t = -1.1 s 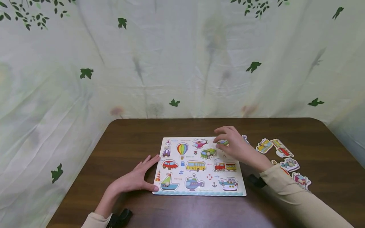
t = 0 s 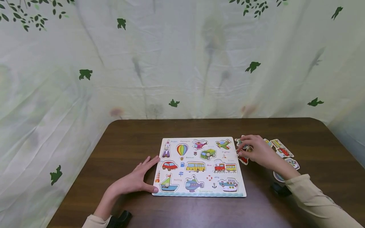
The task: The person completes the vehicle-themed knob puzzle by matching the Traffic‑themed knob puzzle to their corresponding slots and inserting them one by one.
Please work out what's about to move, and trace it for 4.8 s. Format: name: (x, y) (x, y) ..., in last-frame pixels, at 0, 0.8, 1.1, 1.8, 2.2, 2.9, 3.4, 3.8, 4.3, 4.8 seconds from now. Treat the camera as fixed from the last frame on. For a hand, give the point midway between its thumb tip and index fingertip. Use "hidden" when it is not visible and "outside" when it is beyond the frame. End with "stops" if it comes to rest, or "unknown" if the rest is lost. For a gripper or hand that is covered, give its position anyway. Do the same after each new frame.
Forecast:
red car puzzle piece: (243, 158) (243, 156) (243, 156) (243, 157) (237, 158) (228, 160) (220, 162) (211, 165) (200, 165) (190, 164)
right hand: (234, 153) (236, 156) (237, 156) (237, 157) (231, 158) (223, 160) (215, 161) (204, 165) (195, 165) (184, 165)

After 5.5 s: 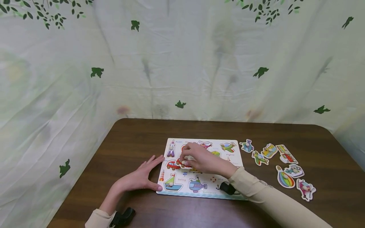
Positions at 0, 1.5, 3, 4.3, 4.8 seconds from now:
red car puzzle piece: (184, 163) (174, 165) stops
right hand: (177, 163) (167, 165) (198, 153) (237, 143) (240, 145)

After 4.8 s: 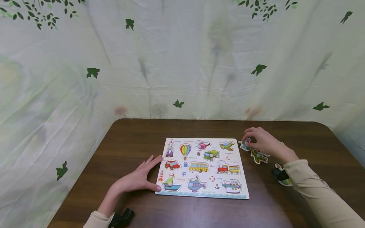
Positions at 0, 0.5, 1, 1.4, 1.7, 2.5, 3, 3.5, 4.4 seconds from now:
blue submarine puzzle piece: (245, 144) (246, 145) (247, 143) (243, 148) (240, 149) (233, 162) (226, 170) (223, 175) (211, 183)
right hand: (239, 144) (240, 144) (242, 142) (238, 147) (235, 148) (228, 160) (223, 169) (219, 172) (208, 181)

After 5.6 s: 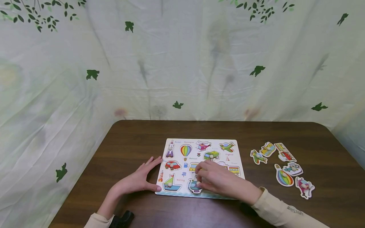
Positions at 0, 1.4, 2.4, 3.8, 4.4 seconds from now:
right hand: (193, 184) (191, 185) (205, 177) (246, 158) (254, 157)

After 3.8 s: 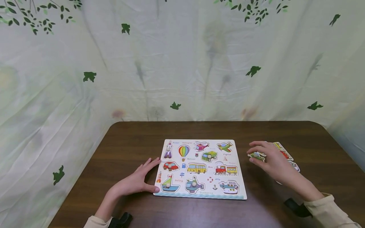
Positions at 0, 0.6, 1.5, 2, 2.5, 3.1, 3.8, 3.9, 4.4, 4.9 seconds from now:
green airplane puzzle piece: (257, 156) (257, 156) (254, 154) (252, 151) (243, 149) (233, 147) (226, 147) stops
right hand: (243, 158) (252, 157) (247, 155) (246, 152) (238, 149) (229, 146) (220, 146) stops

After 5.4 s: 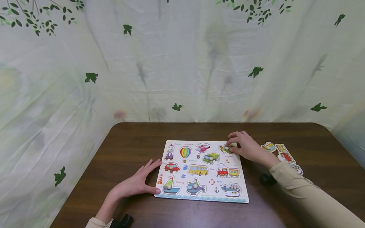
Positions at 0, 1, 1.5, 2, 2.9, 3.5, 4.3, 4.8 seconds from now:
yellow bus puzzle piece: (268, 148) (268, 148) (267, 148) (267, 148) (266, 150) (264, 149) (254, 150) (247, 154)
right hand: (223, 148) (253, 144) (260, 148) (262, 150) (260, 150) (259, 150) (251, 151) (243, 155)

